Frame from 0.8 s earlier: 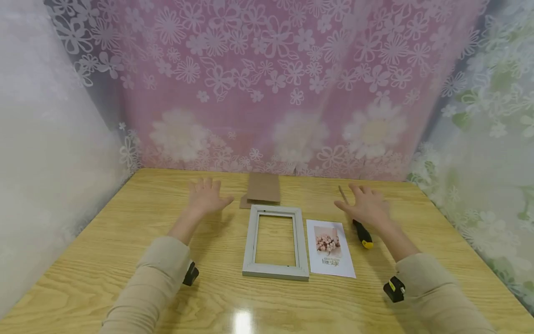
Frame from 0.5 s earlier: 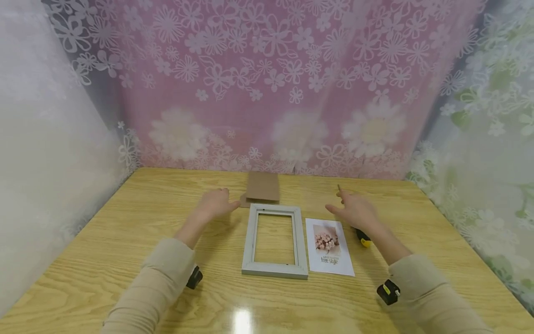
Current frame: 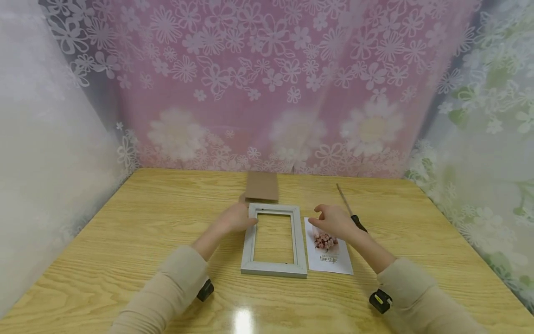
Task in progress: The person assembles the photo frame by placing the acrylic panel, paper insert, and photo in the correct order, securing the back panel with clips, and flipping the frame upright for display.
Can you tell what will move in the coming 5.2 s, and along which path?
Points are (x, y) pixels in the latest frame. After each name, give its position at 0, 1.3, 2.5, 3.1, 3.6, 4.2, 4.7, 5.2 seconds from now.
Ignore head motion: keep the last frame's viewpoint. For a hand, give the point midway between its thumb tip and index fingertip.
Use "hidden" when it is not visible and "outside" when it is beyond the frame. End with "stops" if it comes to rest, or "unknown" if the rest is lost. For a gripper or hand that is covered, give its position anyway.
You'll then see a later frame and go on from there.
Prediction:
light gray photo frame: (274, 238) (274, 246) (271, 251) stops
left hand: (258, 215) (255, 237) (252, 243) stops
right hand: (317, 215) (302, 231) (324, 202) (319, 205) (322, 202) (324, 204) (328, 203) (329, 203)

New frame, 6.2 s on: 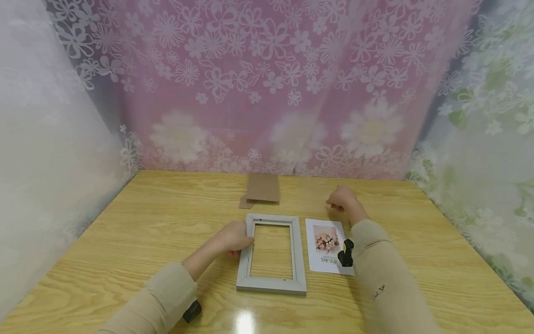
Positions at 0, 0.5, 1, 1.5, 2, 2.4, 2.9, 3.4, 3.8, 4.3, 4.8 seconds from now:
clear acrylic panel: (316, 196) (317, 198) (317, 200) (305, 218) (286, 239) (276, 245) (273, 247) stops
right hand: (337, 194) (335, 202) (337, 201) (326, 222) (307, 251) (299, 256) (297, 256) (297, 258) (298, 257) (298, 259) (304, 256)

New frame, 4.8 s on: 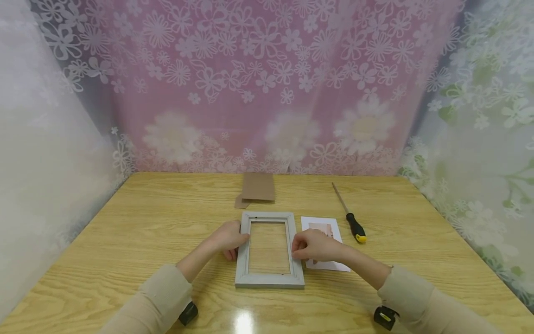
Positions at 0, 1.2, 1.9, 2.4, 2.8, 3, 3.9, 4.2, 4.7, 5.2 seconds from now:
flower photo with white border: (324, 232) (324, 232) (322, 241) (321, 242) (322, 243) (327, 243) (323, 232) (321, 226) (320, 224) (307, 232)
right hand: (299, 254) (335, 224) (332, 223) (334, 226) (334, 223) (337, 220) (339, 220) (342, 217) (341, 209) (323, 210)

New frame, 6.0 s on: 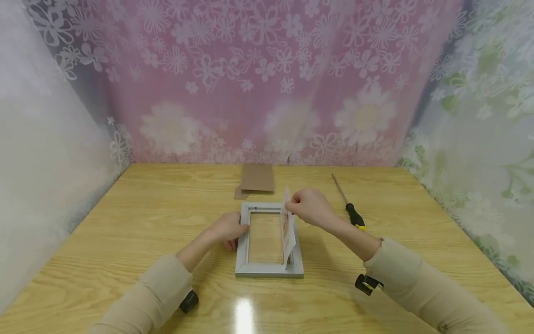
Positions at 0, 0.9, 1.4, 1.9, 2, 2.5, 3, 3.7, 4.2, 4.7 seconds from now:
flower photo with white border: (288, 227) (280, 228) (268, 229) (272, 238) stops
right hand: (302, 208) (293, 206) (278, 208) (267, 215) (266, 217) (266, 223) (261, 228) (261, 233) (260, 234) (263, 227)

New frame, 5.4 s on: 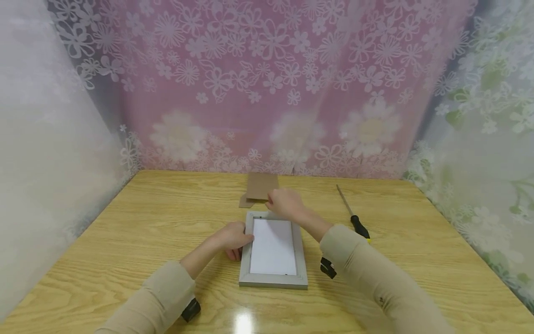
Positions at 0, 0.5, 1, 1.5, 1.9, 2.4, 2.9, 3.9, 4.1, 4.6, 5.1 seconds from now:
brown back panel with stand: (261, 187) (261, 187) (261, 187) (260, 183) (261, 183) (262, 183) (270, 187) (278, 188) (282, 184) (294, 174) (307, 177)
right hand: (276, 205) (269, 200) (264, 202) (260, 196) (260, 196) (254, 195) (262, 196) (290, 186) (292, 184) (304, 186) (320, 183)

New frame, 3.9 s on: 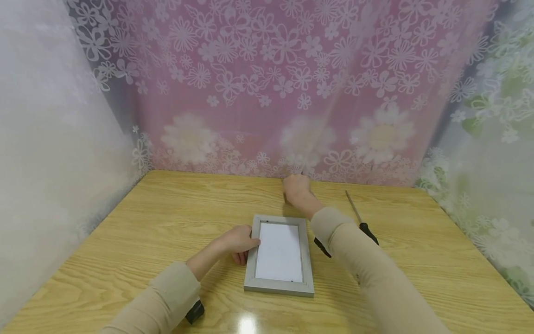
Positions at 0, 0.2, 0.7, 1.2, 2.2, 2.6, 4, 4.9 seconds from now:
brown back panel with stand: (286, 192) (291, 188) (303, 178) (316, 182) (319, 200) (311, 215) (285, 255) (282, 256)
right hand: (298, 191) (301, 188) (313, 191) (329, 188) (341, 212) (334, 226) (312, 266) (306, 266)

